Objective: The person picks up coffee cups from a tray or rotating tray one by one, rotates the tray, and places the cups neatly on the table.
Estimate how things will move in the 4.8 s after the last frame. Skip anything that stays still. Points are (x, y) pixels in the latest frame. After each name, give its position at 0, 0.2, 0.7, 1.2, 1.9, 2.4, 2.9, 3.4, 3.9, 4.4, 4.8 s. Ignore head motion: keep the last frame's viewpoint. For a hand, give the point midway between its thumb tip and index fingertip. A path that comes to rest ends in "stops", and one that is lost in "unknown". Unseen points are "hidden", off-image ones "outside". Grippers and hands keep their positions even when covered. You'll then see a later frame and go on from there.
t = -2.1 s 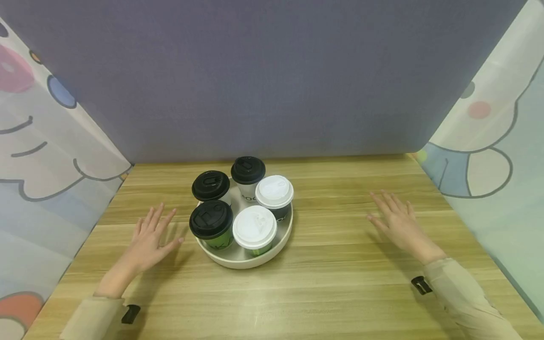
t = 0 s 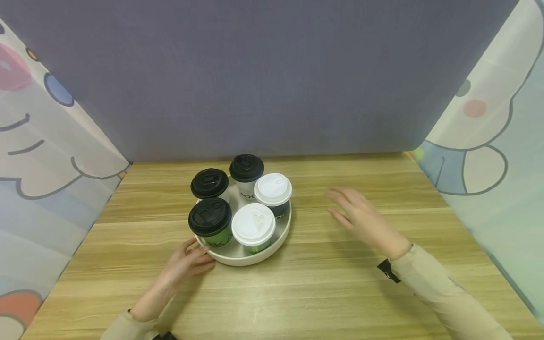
green coffee cup with white lid: (254, 230) (254, 230) (254, 230) (254, 230) (254, 230) (255, 230) (254, 230) (256, 226) (277, 214) (309, 203) (329, 192)
right hand: (328, 204) (318, 205) (288, 209) (259, 220) (240, 234) (238, 237) (238, 237) (242, 231) (266, 219) (302, 204) (326, 188)

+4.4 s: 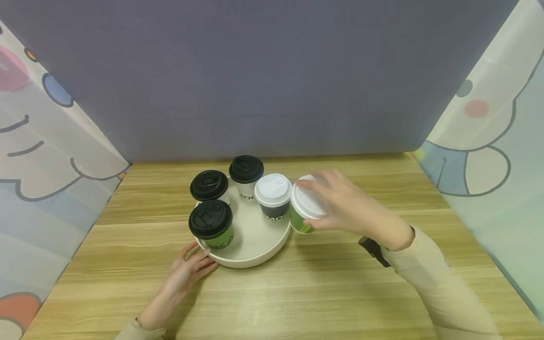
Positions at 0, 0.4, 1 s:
green coffee cup with white lid: (309, 205) (329, 193) (347, 177)
right hand: (302, 206) (326, 190) (346, 168)

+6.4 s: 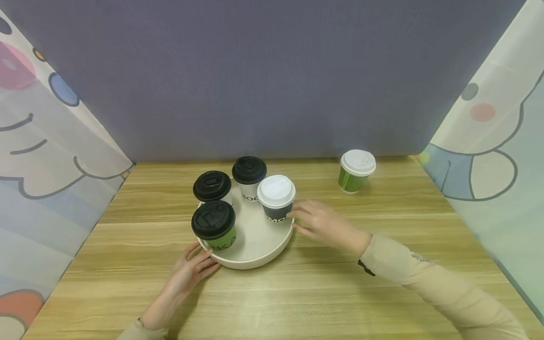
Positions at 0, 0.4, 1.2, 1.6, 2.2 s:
right hand: (289, 223) (277, 243) (270, 260) (272, 259) (279, 252)

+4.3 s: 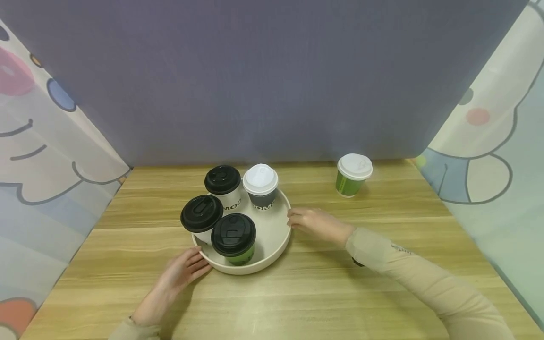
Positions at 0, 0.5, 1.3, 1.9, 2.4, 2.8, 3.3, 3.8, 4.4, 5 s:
green coffee cup with black lid: (235, 239) (235, 239) (235, 239) (235, 239) (235, 240) (236, 239) (236, 239) (237, 237) (246, 224) (269, 201)
right hand: (290, 229) (286, 221) (244, 227) (225, 234) (215, 246) (216, 250) (218, 251) (220, 248) (230, 229) (257, 201)

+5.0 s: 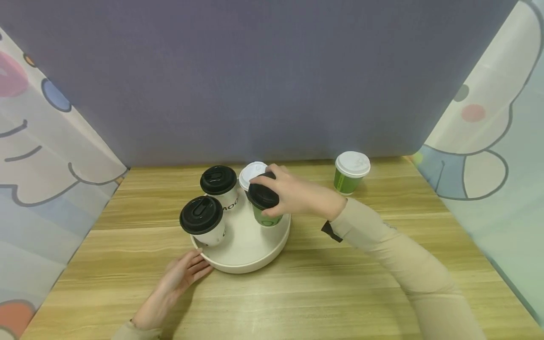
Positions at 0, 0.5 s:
green coffee cup with black lid: (267, 199) (292, 185)
right hand: (255, 200) (282, 180)

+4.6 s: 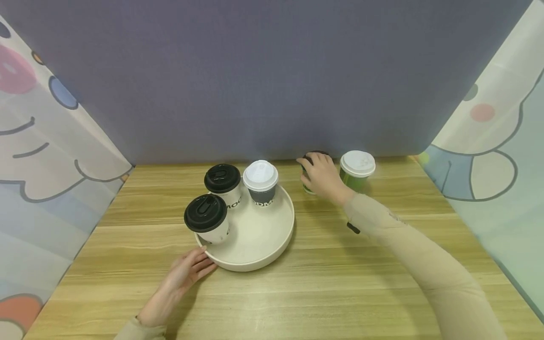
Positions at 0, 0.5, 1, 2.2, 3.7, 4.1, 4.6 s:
right hand: (300, 166) (287, 190) (270, 214) (234, 265) (237, 269) (241, 268) (256, 265)

